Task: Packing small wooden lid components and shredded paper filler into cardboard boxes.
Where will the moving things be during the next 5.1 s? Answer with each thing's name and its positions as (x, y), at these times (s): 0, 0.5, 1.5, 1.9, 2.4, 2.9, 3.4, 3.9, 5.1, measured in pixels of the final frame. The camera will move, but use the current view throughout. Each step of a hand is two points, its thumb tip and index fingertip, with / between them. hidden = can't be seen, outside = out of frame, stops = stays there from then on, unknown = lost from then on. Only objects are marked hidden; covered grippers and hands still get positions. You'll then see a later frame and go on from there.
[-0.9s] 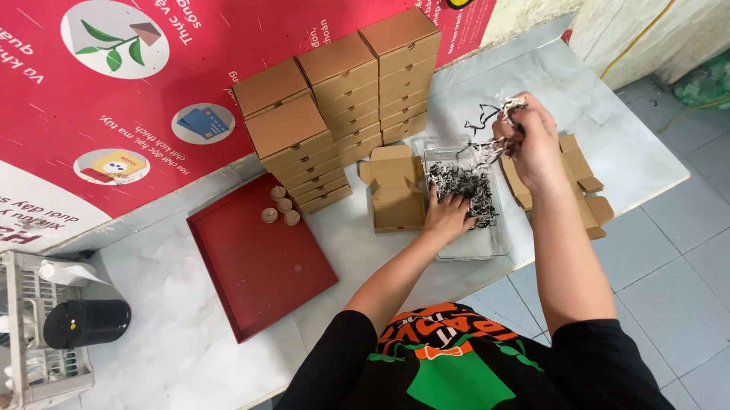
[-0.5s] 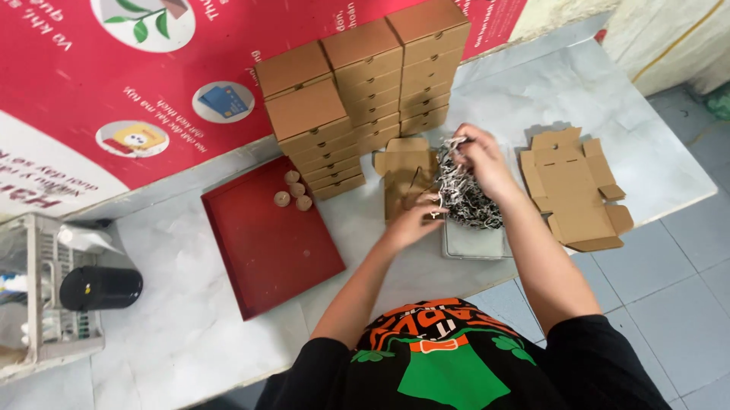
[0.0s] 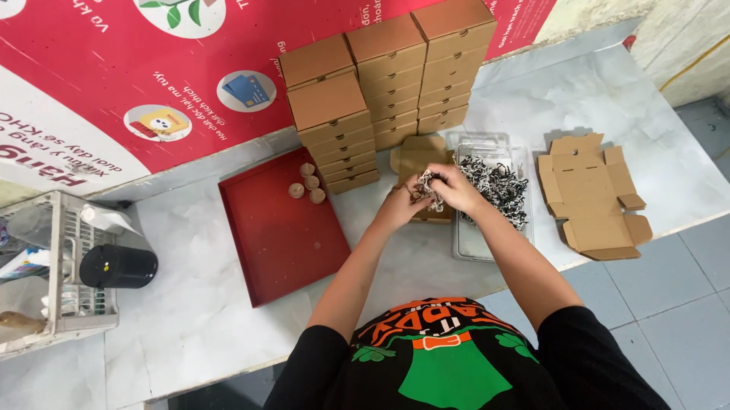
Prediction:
clump of black and white shredded paper: (429, 190) (427, 197) (426, 201) (430, 203) (419, 206) (419, 206) (419, 206) (419, 206) (418, 197)
small tuft of black and white shredded paper: hidden hidden hidden hidden hidden hidden (519, 179) (546, 134) hidden
left hand: (432, 204)/(422, 167) (421, 205)/(418, 194) (441, 222)/(426, 211) (441, 216)/(432, 201) (482, 214)/(488, 189) (493, 207)/(493, 188) (497, 212)/(495, 195) (493, 211)/(493, 195) (428, 218)/(428, 200)
right hand: (432, 183)/(428, 179) (437, 193)/(433, 181) (490, 202)/(487, 183) (505, 180)/(511, 176) (502, 204)/(496, 194) (513, 182)/(520, 170) (523, 176)/(522, 171) (568, 131)/(566, 123) (467, 196)/(461, 195)

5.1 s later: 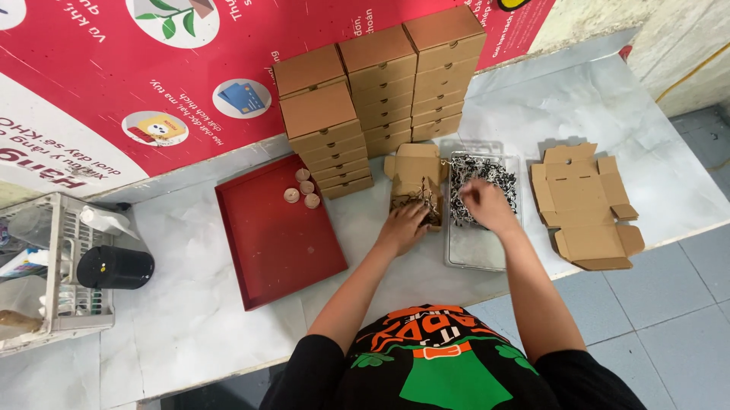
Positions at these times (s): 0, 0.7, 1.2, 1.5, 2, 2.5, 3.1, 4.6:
small clear plastic bag: hidden (468, 221) (466, 234) (474, 235) (479, 229) (436, 190) (346, 223) (283, 266)
left hand: (425, 224)/(425, 207) (423, 224)/(419, 203) (456, 232)/(460, 221) (464, 245)/(469, 224) (472, 244)/(468, 228) (415, 210)/(405, 184) (331, 231)/(320, 222) (277, 265)/(277, 260)
right hand: (464, 203)/(458, 202) (481, 225)/(474, 215) (473, 234)/(478, 242) (481, 238)/(478, 231) (490, 223)/(485, 218) (448, 202)/(446, 197) (368, 231)/(366, 227) (288, 221)/(289, 205)

